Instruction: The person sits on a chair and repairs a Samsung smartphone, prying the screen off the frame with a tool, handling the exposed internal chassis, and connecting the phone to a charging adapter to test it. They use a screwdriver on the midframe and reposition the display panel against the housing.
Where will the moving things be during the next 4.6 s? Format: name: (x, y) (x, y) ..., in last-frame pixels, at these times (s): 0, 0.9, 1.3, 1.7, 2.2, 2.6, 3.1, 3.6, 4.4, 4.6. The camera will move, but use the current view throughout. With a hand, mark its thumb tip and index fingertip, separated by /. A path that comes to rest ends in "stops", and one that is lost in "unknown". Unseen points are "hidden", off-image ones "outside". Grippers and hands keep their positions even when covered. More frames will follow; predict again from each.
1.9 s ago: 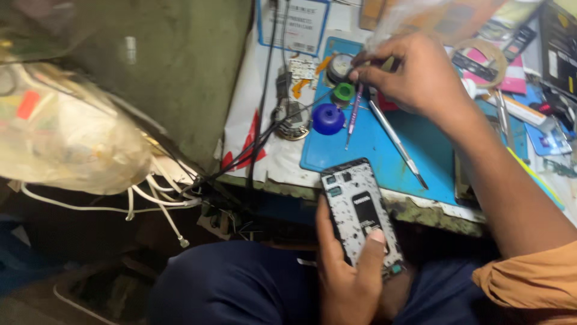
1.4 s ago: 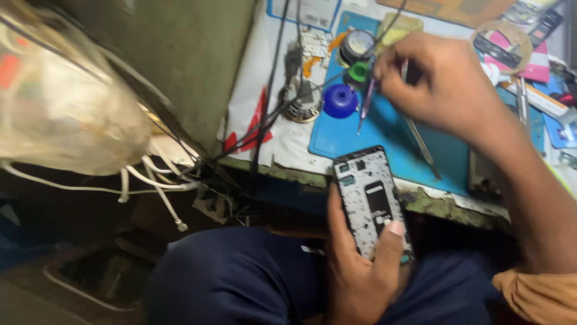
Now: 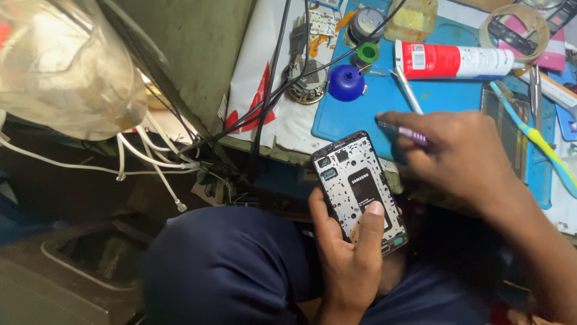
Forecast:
Samsung phone chassis: (360, 196) (359, 196) (357, 195) (358, 195) (369, 198) (381, 198) (382, 199) (381, 199) (391, 203) (385, 203)
purple screwdriver: (410, 135) (512, 157) (450, 151) (443, 139) (489, 155) (449, 207) (441, 205) (439, 203) (440, 198) (420, 193)
left hand: (375, 206)/(346, 180) (370, 205)/(344, 178) (373, 207)/(343, 178) (374, 206)/(345, 179) (377, 205)/(354, 177) (376, 208)/(366, 183) (378, 206)/(367, 183) (377, 203)/(366, 178) stops
right hand: (409, 141)/(385, 116) (472, 145)/(474, 127) (417, 146)/(413, 136) (411, 135)/(408, 125) (456, 146)/(443, 148) (416, 197)/(413, 189) (406, 191)/(404, 183) (401, 191)/(401, 180) (415, 203)/(432, 188) (419, 209)/(431, 199)

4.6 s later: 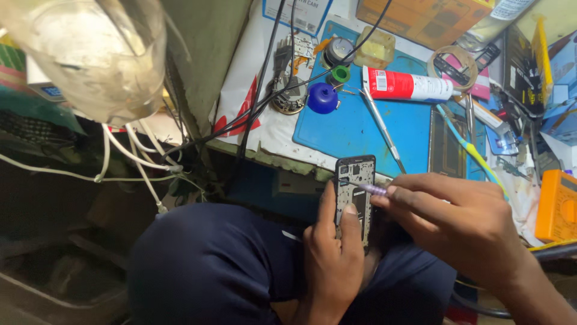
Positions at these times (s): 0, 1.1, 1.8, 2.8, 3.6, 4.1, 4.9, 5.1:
Samsung phone chassis: (354, 203) (359, 207) (357, 208) (354, 208) (349, 205) (351, 207) (333, 201) (334, 201)
purple screwdriver: (383, 192) hidden hidden hidden hidden hidden (377, 219) (378, 219)
left hand: (351, 208)/(338, 180) (356, 213)/(344, 181) (356, 213)/(341, 182) (353, 214)/(339, 181) (355, 208)/(338, 177) (346, 208)/(331, 174) (345, 210)/(314, 181) (350, 214)/(314, 186)
right hand: (383, 205)/(392, 195) (392, 209)/(395, 198) (375, 205)/(392, 204) (361, 197)/(364, 202) (391, 205)/(379, 178) (355, 182)/(367, 188) (390, 242)/(380, 211) (392, 245)/(383, 214)

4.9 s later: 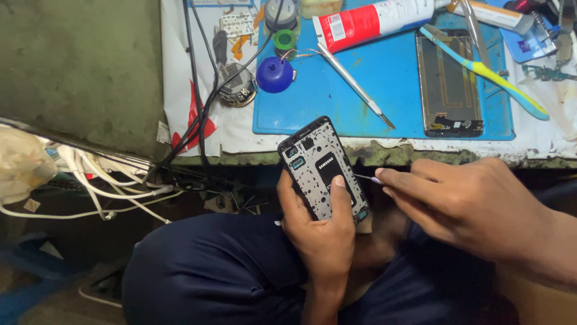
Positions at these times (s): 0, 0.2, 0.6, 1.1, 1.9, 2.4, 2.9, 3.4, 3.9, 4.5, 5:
purple screwdriver: (379, 181) (379, 181) (399, 186) (385, 184) (363, 177) (402, 187) (374, 160) (365, 159) (383, 163) (364, 158) (363, 160)
left hand: (338, 180)/(299, 159) (347, 182)/(302, 164) (350, 184)/(310, 168) (350, 185)/(310, 166) (350, 180)/(317, 167) (351, 178)/(316, 162) (348, 178)/(322, 162) (350, 177)/(349, 177) (351, 174)/(352, 172) stops
right hand: (399, 202)/(380, 171) (402, 204)/(383, 173) (422, 209)/(380, 175) (402, 198)/(377, 172) (395, 196)/(383, 169) (372, 186)/(384, 187) (379, 178)/(374, 156) (396, 177)/(373, 157) (405, 179)/(374, 156) (404, 176)/(374, 153) (395, 178)/(371, 156)

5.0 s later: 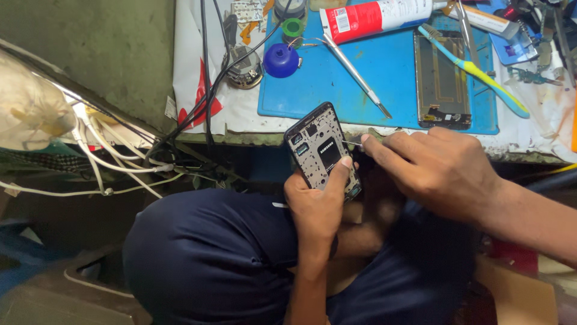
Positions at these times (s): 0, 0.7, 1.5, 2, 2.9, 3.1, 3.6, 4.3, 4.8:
purple screwdriver: (359, 144) (357, 145) (383, 155) (363, 148) (352, 144) (351, 145) (387, 193) (390, 178) (387, 180)
left hand: (346, 159)/(346, 157) (345, 161)/(344, 162) (345, 160)/(338, 162) (343, 161)/(339, 160) (344, 163)/(340, 162) (342, 161)/(340, 159) (350, 174)/(338, 156) (353, 174)/(327, 156) (353, 172)/(321, 150)
right hand: (388, 163)/(367, 141) (391, 168)/(367, 139) (372, 165)/(377, 144) (366, 160)/(377, 149) (358, 148)/(375, 167) (360, 149)/(375, 169) (397, 211)/(393, 188) (405, 193)/(388, 169) (379, 176)/(386, 192)

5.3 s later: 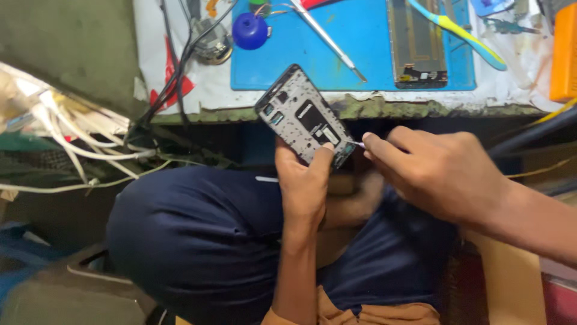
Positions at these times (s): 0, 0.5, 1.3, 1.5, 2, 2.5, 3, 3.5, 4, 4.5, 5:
Samsung phone chassis: (305, 119) (311, 122) (314, 120) (317, 122) (317, 121) (316, 121) (316, 121) (322, 122) stops
purple screwdriver: (363, 145) (358, 156) (322, 133) (336, 105) (324, 97) (348, 76) (341, 68) (338, 64) hidden hidden hidden
left hand: (331, 144)/(309, 117) (260, 136)/(303, 116) (266, 139)/(311, 119) (268, 138)/(310, 121) (287, 133)/(310, 117) (324, 130)/(324, 123) (326, 128)/(324, 121) (333, 127)/(324, 127) stops
right hand: (377, 163)/(372, 139) (370, 176)/(360, 151) (338, 149)/(324, 126) (346, 124)/(335, 98) (335, 115)/(323, 88) (350, 89)/(341, 64) (356, 91)/(342, 65) (387, 61)/(379, 44) (348, 64)/(362, 51) (372, 59)/(342, 45) (339, 54)/(380, 50)

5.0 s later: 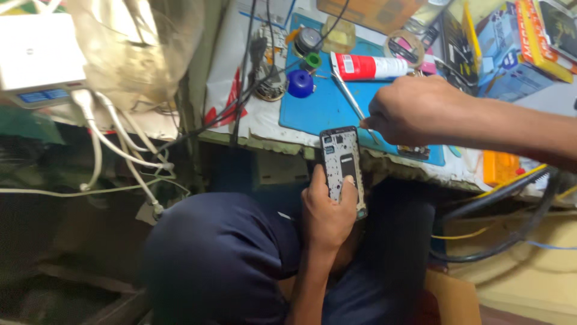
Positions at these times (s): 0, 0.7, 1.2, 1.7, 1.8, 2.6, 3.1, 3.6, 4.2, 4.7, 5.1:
Samsung phone chassis: (343, 174) (345, 173) (345, 174) (345, 180) (345, 179) (346, 178) (334, 176) (336, 175) (329, 176) (324, 179) (329, 180)
purple screwdriver: hidden hidden hidden hidden hidden hidden hidden (400, 226) (389, 238) stops
left hand: (349, 177)/(340, 176) (349, 178)/(344, 177) (350, 180)/(341, 177) (354, 180)/(339, 175) (354, 182)/(339, 174) (354, 178)/(337, 172) (340, 181)/(334, 170) (304, 177)/(325, 170) (300, 180)/(319, 170) (293, 185)/(320, 164) (297, 182)/(328, 164)
right hand: (365, 124)/(393, 129) (359, 151)/(357, 141) (366, 154)/(350, 136) (369, 162)/(362, 134) (361, 154)/(369, 139) (360, 142)/(358, 133) (361, 154)/(356, 144) (404, 235)/(405, 218) (393, 244)/(394, 228) stops

